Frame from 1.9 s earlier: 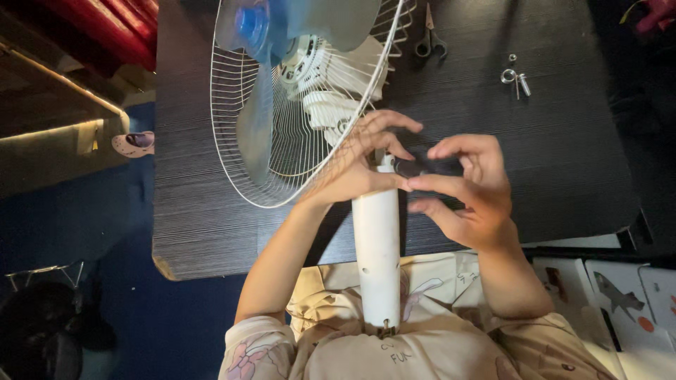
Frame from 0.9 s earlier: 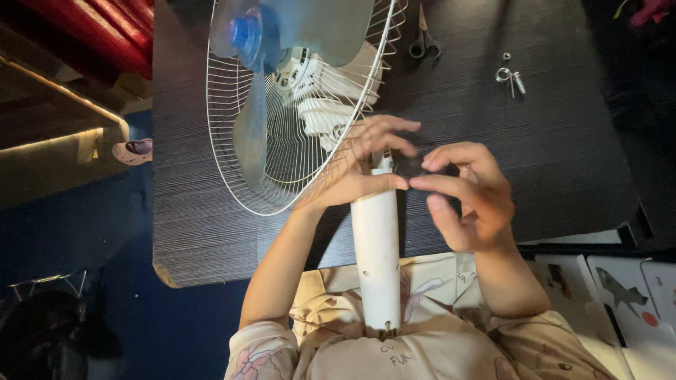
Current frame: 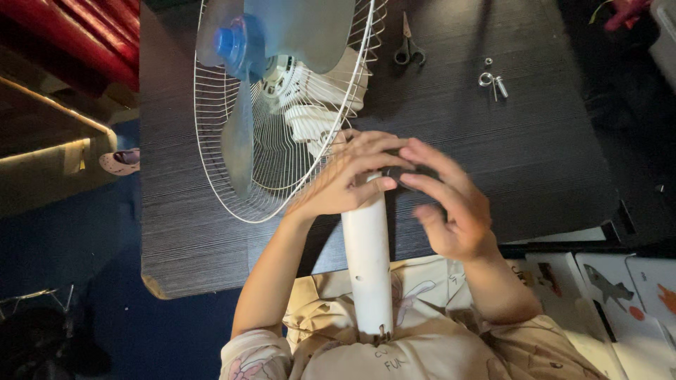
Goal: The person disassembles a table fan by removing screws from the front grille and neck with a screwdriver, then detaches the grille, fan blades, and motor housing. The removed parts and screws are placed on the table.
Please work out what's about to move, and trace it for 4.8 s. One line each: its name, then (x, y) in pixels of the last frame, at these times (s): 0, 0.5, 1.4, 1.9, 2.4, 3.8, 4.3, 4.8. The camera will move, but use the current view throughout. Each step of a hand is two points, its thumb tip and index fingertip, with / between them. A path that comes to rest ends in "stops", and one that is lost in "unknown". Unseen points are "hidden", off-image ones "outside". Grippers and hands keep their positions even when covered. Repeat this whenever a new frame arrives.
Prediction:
black-handled screwdriver: (401, 172) (412, 172) (410, 175) (441, 173) hidden (375, 207) (495, 88) (503, 93)
white fan column with blue button panel: (368, 253) (368, 253) (365, 248) (363, 247) (356, 248) (318, 216) (246, 240) (239, 251)
white fan motor housing: (322, 87) (322, 89) (312, 109) (312, 103) (311, 96) (313, 71) (310, 84) (304, 112)
white wire fan grille: (280, 90) (280, 92) (286, 107) (287, 105) (288, 98) (266, 80) (272, 85) (280, 108)
translucent blue three-blade propeller: (246, 47) (246, 50) (247, 66) (247, 62) (250, 57) (236, 41) (239, 49) (240, 66)
blue blade cap: (227, 43) (227, 45) (227, 63) (228, 59) (232, 53) (216, 32) (219, 43) (219, 61)
left hand: (400, 190)/(408, 163) (403, 192)/(391, 163) (405, 198)/(397, 153) (385, 207)/(344, 145) (376, 231)/(347, 191) (345, 228)/(341, 179) (294, 247)/(313, 203) (281, 249)/(298, 211)
right hand: (415, 202)/(413, 181) (400, 200)/(412, 190) (401, 189)/(411, 181) (447, 171)/(445, 154) (427, 152)/(417, 142) (379, 154)/(368, 160) (494, 44)/(486, 57) (504, 55)/(489, 63)

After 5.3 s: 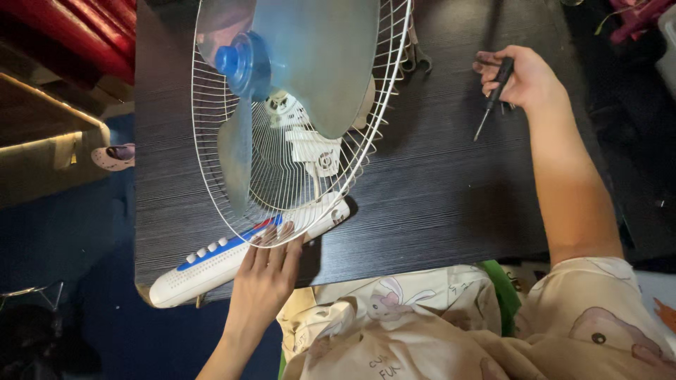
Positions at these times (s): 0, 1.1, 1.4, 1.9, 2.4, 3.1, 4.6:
black-handled screwdriver: (495, 92) (541, 134) (516, 140) (496, 152) hidden hidden hidden
white fan column with blue button panel: (247, 251) (246, 232) stops
white fan motor housing: (312, 114) (316, 98) (320, 103) (340, 125) (335, 114) (334, 100) hidden
white wire fan grille: (289, 110) (285, 93) (317, 90) (369, 110) (372, 107) (370, 105) (377, 105)
translucent blue three-blade propeller: (249, 66) (251, 45) (302, 36) (376, 82) (374, 81) (369, 78) (377, 80)
blue blade cap: (229, 60) (230, 38) (285, 24) (377, 67) (377, 66) (373, 64) (383, 66)
left hand: (286, 261)/(295, 228) (372, 125)/(326, 169) (363, 184)/(316, 205) (323, 239)/(288, 234) (316, 262)/(278, 227) (357, 175)/(337, 122) (400, 105)/(385, 45)
right hand: (499, 53)/(482, 57) (552, 76)/(534, 92) (517, 115)/(526, 92) (481, 152)/(477, 144) (450, 168)/(443, 151) (473, 166)/(495, 126) (420, 109)/(428, 88)

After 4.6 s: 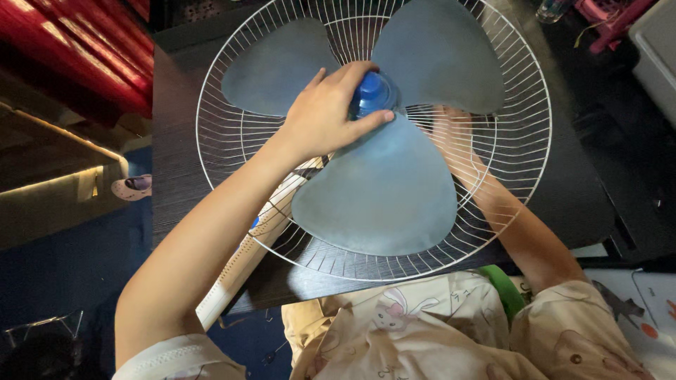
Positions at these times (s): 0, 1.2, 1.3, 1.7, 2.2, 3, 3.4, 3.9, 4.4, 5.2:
white wire fan grille: (373, 121) (363, 133) stops
blue blade cap: (371, 85) (363, 94) (361, 89) (367, 91) (364, 90) (399, 33) (571, 23) (514, 101) stops
left hand: (388, 120)/(372, 66) (364, 141)/(345, 73) (365, 141)/(341, 72) (369, 144)/(342, 71) (370, 145)/(342, 71) (370, 145)/(340, 71) (365, 149)/(344, 79) (370, 144)/(344, 97) (367, 146)/(337, 78) (361, 135)/(329, 68)
right hand: (414, 124)/(421, 103) (370, 102)/(349, 82) (360, 104)/(365, 77) (394, 38)/(390, 35) (381, 63)/(385, 46) (409, 65)/(410, 28) (564, 34)/(578, 14) (556, 54)/(578, 35) (398, 95)/(363, 93) (397, 103)/(364, 99)

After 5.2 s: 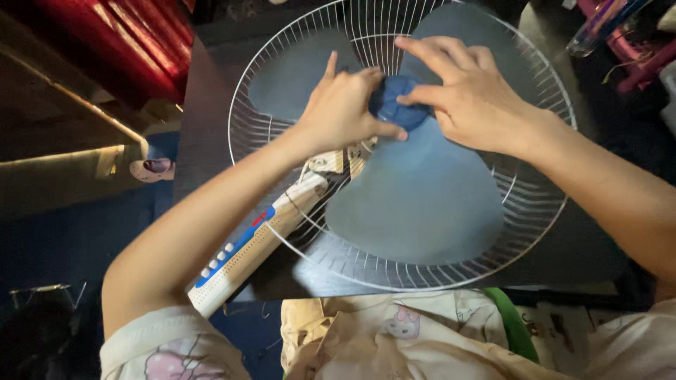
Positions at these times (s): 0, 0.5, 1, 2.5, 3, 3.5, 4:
translucent blue three-blade propeller: (399, 103) (227, 76) (91, 55) (247, 97) stops
white plastic lock ring: hidden hidden (401, 129) (400, 138) stops
right hand: (438, 113)/(407, 105) (496, 33)/(474, 31) (571, 59)/(564, 47) (419, 159)/(405, 109) (423, 133)/(399, 108) (417, 146)/(404, 95) (423, 126)/(408, 71)

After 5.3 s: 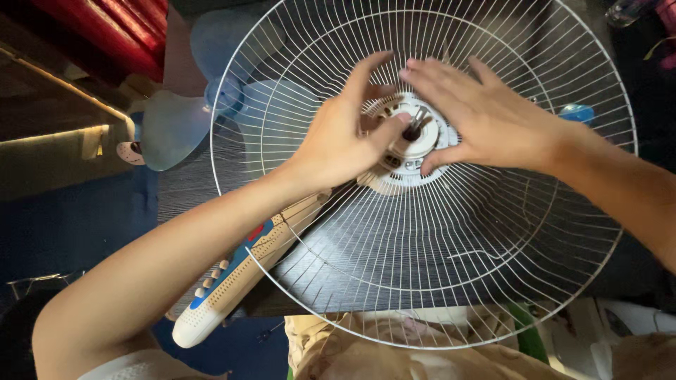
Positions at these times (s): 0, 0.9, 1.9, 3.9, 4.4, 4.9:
white wire fan grille: (414, 141) (414, 141) (414, 141) (193, 64) (234, 76) (235, 81)
white plastic lock ring: (414, 133) (414, 132) (420, 112) (552, 80) stops
left hand: (399, 121)/(382, 64) (398, 118)/(386, 76) (398, 124)/(390, 71) (99, 156)/(127, 139) (146, 144)/(163, 137) (166, 158)/(122, 160)
right hand: (429, 165)/(413, 70) (454, 103)/(452, 35) (424, 154)/(414, 58) unknown

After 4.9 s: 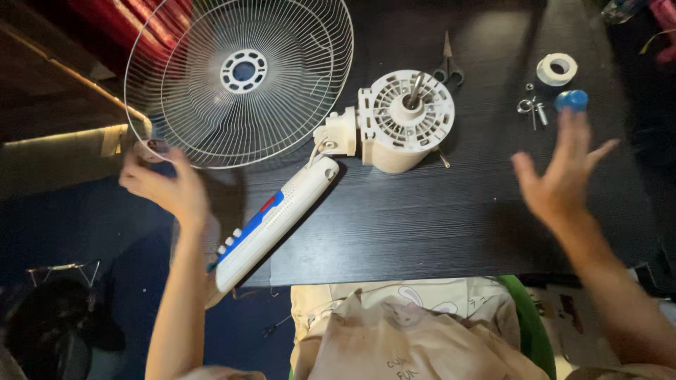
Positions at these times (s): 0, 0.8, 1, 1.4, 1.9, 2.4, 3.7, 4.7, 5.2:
black-handled screwdriver: (441, 157) (441, 157) (441, 157) (450, 163) (472, 157) (465, 225) (413, 249) (432, 248) (426, 246)
white fan column with blue button panel: (272, 222) (320, 261) (338, 265) (371, 268) (379, 270) (388, 264) (387, 270) (407, 275) (405, 274)
left hand: (183, 151)/(142, 152) (318, 249)/(312, 214) (334, 249)/(329, 219) (371, 252)/(368, 227) (387, 247)/(373, 210) (386, 213)/(367, 193) (402, 216)/(380, 173) (400, 214)/(393, 181) (397, 212)/(388, 182)
right hand: (514, 160)/(566, 113) (424, 148)/(459, 107) (494, 110)/(527, 79) (436, 158)/(442, 138) (476, 148)/(466, 144) (428, 213)/(455, 196) (395, 217)/(415, 211) (407, 239)/(461, 239) (424, 244)/(448, 232)

